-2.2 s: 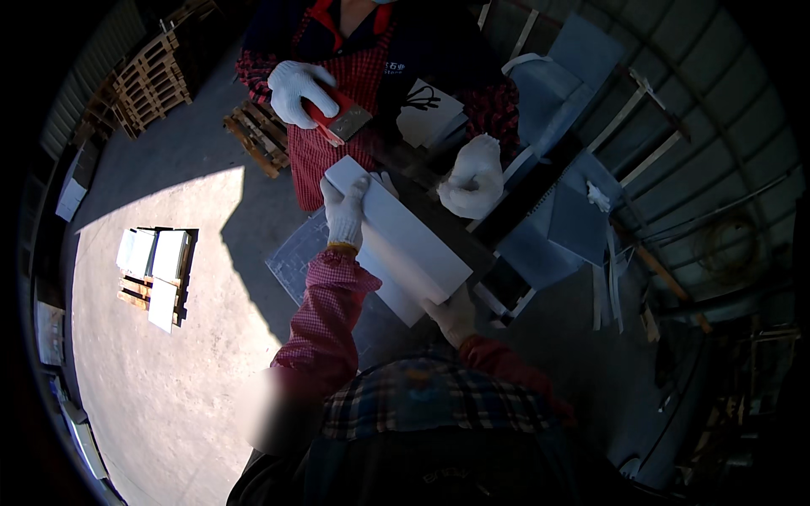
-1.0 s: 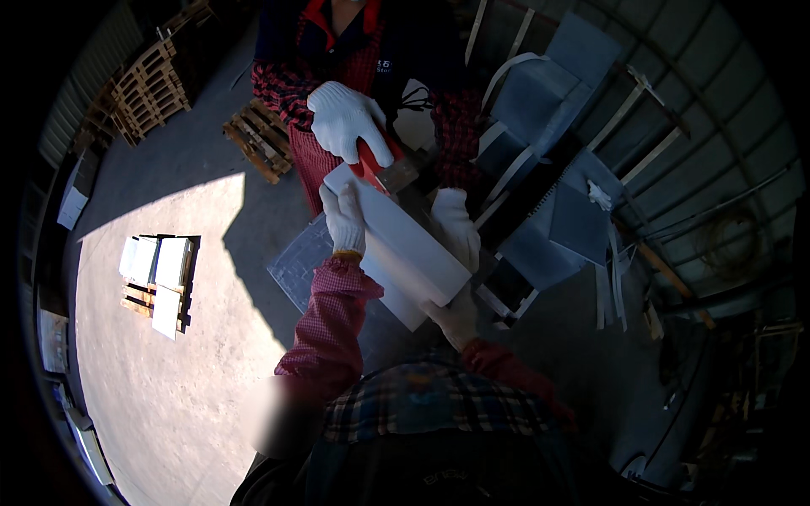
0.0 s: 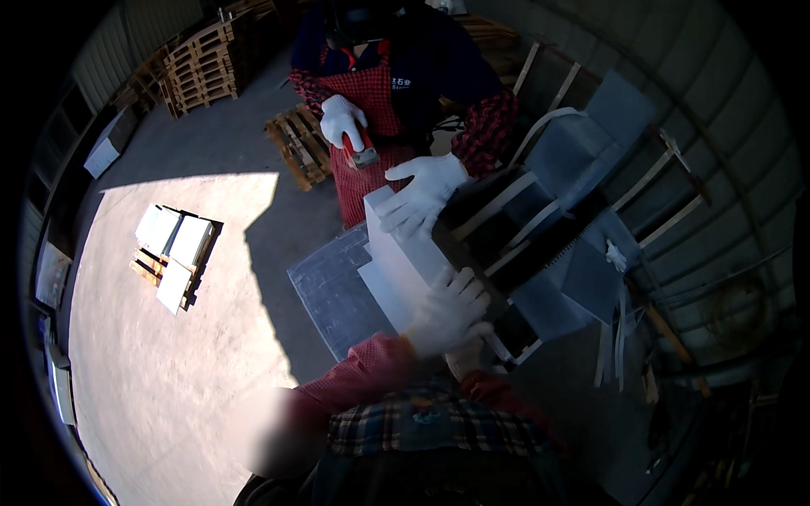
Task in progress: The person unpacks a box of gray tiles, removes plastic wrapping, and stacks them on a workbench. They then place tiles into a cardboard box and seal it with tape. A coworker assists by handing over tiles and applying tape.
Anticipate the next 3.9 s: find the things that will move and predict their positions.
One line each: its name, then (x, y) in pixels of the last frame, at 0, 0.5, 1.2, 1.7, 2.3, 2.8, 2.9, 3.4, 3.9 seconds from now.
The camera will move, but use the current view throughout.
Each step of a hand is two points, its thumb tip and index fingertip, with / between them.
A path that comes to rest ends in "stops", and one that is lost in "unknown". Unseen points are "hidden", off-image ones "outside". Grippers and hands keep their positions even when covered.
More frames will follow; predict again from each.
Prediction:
white cardboard box of tiles: (418, 266) (418, 276) (409, 282) (401, 294) (391, 291) (396, 293) (392, 294) (357, 303) (388, 253)
left hand: (482, 320)/(480, 298) (481, 318)/(480, 303) (491, 310)/(471, 295) (465, 313)/(415, 288) (466, 315)/(388, 319) (454, 317)/(387, 327) (447, 322)/(375, 332) (331, 366)/(332, 358) (396, 340)/(393, 323)
right hand: (436, 323)/(463, 306) (436, 338)/(446, 327) (437, 326)/(430, 347) (420, 358)/(409, 338) (415, 361)/(407, 347) (427, 341)/(414, 333) (429, 334)/(411, 332) (432, 316)/(415, 316) (450, 301)/(437, 292)

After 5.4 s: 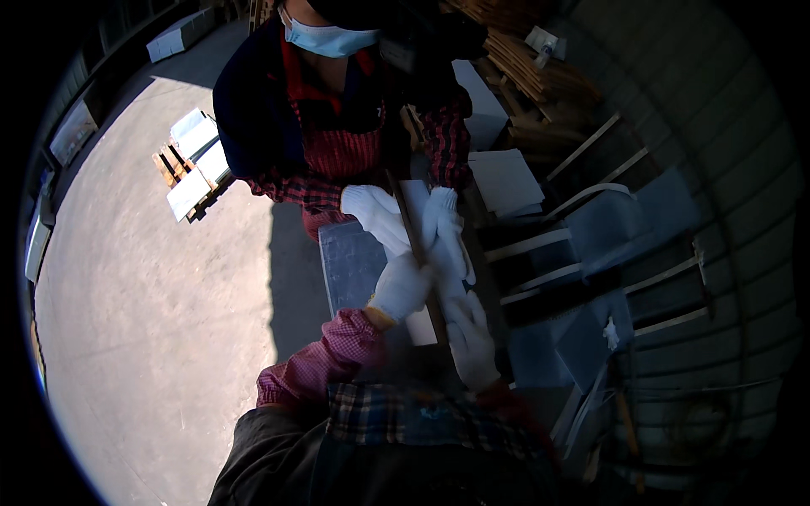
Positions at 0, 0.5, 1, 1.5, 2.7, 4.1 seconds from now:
white cardboard box of tiles: (432, 268) (426, 269) (416, 291) (411, 289) (419, 291) (418, 280)
left hand: (431, 265)/(419, 265) (448, 300)/(446, 285) (448, 310)/(443, 306) (446, 298)/(443, 295) (401, 199)/(410, 202) (405, 197)/(411, 198)
right hand: (449, 327)/(451, 303) (464, 327)/(471, 305) (420, 340)/(452, 318) (410, 330)/(451, 308) (416, 330)/(447, 313) (412, 340)/(441, 329)

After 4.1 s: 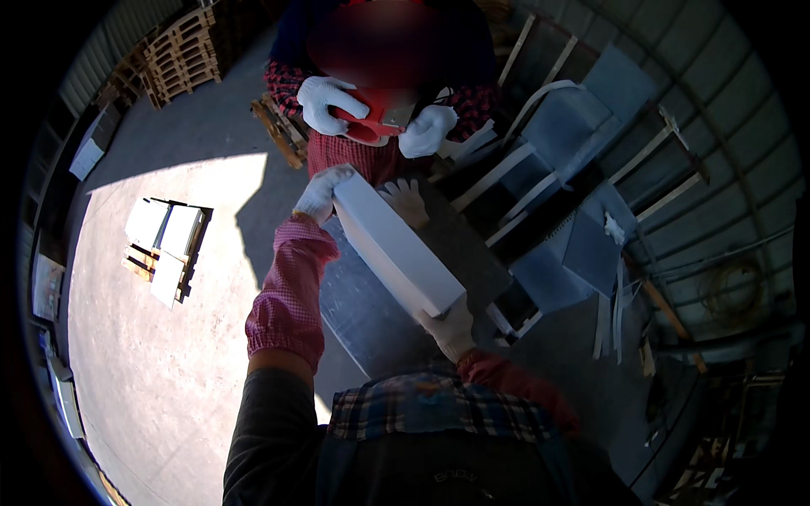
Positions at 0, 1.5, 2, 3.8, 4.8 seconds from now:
white cardboard box of tiles: (396, 247) (395, 248) (397, 244) (399, 230) (341, 309)
left hand: (346, 172)/(354, 170) (336, 161)/(346, 166) (333, 158)/(342, 161) (455, 252)/(440, 249) (323, 351)/(330, 359)
right hand: (418, 309)/(443, 285) (421, 308)/(465, 266) (418, 293)/(448, 261) (446, 287)/(426, 315) (419, 293)/(399, 301)

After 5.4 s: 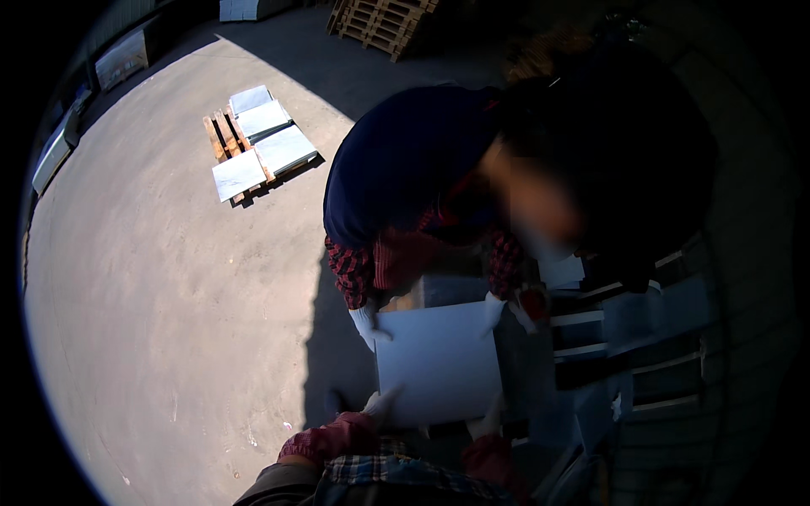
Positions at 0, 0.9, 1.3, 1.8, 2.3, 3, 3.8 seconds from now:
white cardboard box of tiles: (438, 364) (387, 215) (360, 179) (356, 129) (392, 93) (431, 70) (466, 73)
left hand: (399, 385)/(403, 393) (350, 215)/(349, 236) (323, 184)/(323, 209) (326, 141)/(328, 162) (374, 94)/(373, 113) (421, 69)/(422, 83) (458, 69)/(455, 80)
right hand: (503, 393)/(488, 384) (404, 264)/(433, 253) (386, 218)/(410, 206) (404, 139)/(399, 149) (431, 98)/(419, 106) (457, 77)/(452, 83) (487, 84)/(481, 87)

